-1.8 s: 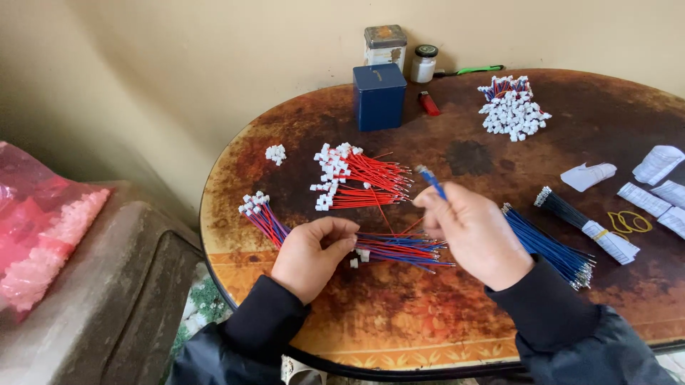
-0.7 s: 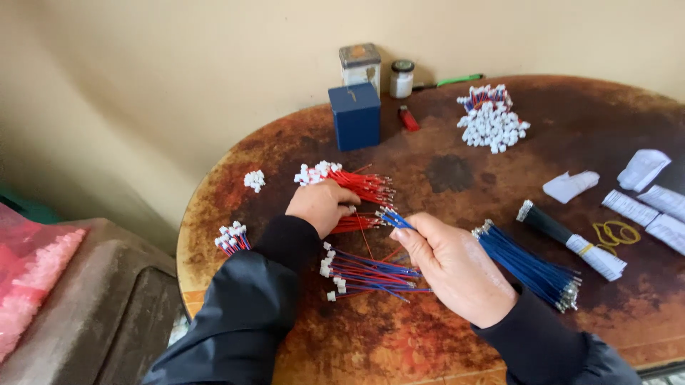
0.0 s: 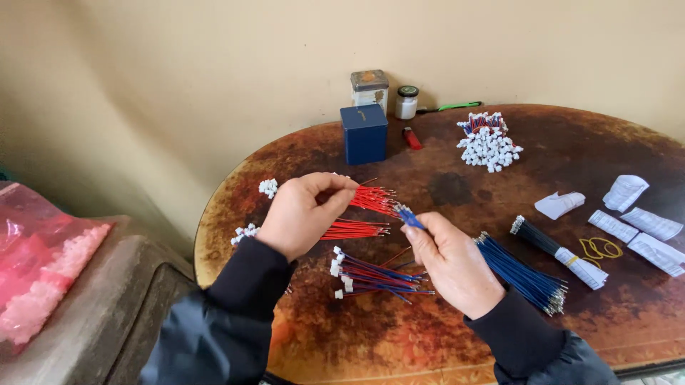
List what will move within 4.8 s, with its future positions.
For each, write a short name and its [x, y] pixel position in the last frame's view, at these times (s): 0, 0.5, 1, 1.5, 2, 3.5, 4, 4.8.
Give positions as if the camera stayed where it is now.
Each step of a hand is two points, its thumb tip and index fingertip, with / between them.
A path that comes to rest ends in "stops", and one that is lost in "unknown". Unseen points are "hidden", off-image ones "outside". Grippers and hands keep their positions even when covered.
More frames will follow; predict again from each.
small bunch of blue wires: [411, 219] [382, 253] [387, 254] [378, 255] [385, 260] [393, 228] [392, 231] [372, 252]
red wire with white connector: [359, 185] [356, 258] [359, 264] [358, 261] [361, 266] hidden hidden hidden
red wire with white connector: hidden hidden hidden hidden hidden hidden [347, 217] [353, 250]
left hand: [350, 192]/[357, 194] [363, 263]/[368, 265] [360, 265]/[361, 271] [360, 267]/[364, 262] [357, 267]/[360, 264] [332, 208]/[319, 221] [330, 209]/[325, 213] [352, 255]/[355, 252]
right hand: [412, 232]/[407, 237] [380, 262]/[390, 277] [377, 265]/[384, 272] [372, 262]/[371, 256] [378, 268]/[386, 273] [395, 239]/[398, 250] [393, 242]/[402, 257] [373, 261]/[383, 276]

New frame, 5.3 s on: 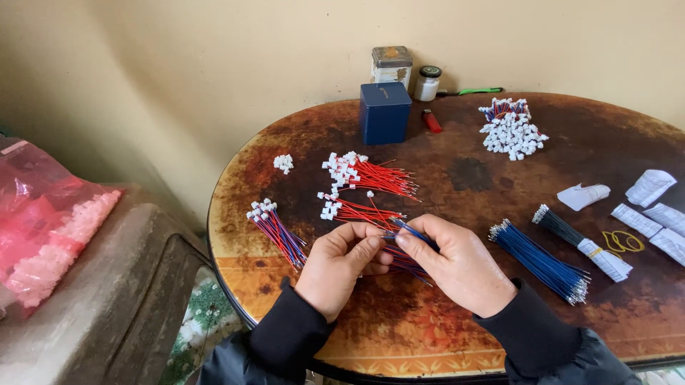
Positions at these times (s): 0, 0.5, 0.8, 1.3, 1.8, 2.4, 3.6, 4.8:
small bunch of blue wires: [415, 233] [419, 235] [418, 237] [417, 237] [409, 241] [445, 200] [413, 224] [416, 239]
red wire with white connector: hidden hidden hidden hidden hidden hidden [381, 214] [383, 244]
left hand: [378, 241]/[382, 238] [374, 241]/[381, 232] [372, 242]/[378, 232] [374, 243]/[378, 234] [377, 246]/[381, 239] [355, 217]/[356, 218] [392, 234]/[393, 222] [379, 245]/[382, 235]
right hand: [401, 238]/[395, 239] [401, 241]/[405, 252] [402, 242]/[406, 256] [403, 242]/[404, 257] [398, 244]/[402, 257] [435, 206]/[428, 214] [409, 232]/[426, 254] [407, 243]/[409, 251]

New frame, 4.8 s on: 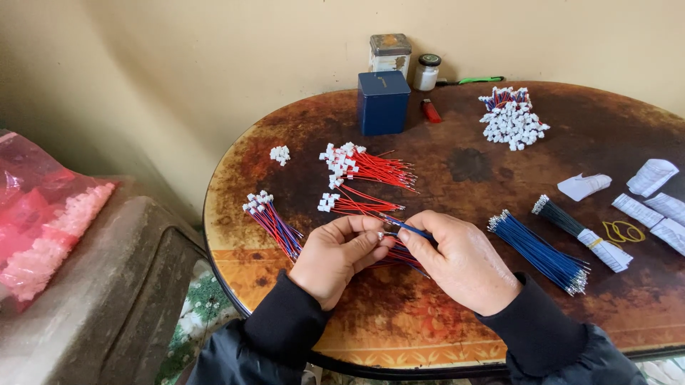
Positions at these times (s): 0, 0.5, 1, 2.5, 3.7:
small bunch of blue wires: [413, 230] [411, 234] [405, 235] [416, 211] [402, 215]
pile of red and blue wires with white connectors: [398, 255] [398, 255] hidden [391, 250] [282, 224]
left hand: [376, 236]/[380, 226] [375, 236]/[379, 228] [382, 236]/[387, 231] [379, 273]/[376, 230] [265, 194]/[271, 193]
right hand: [404, 234]/[407, 241] [403, 238]/[408, 247] [399, 239]/[400, 240] [409, 214]/[405, 214] [399, 224]/[403, 230]

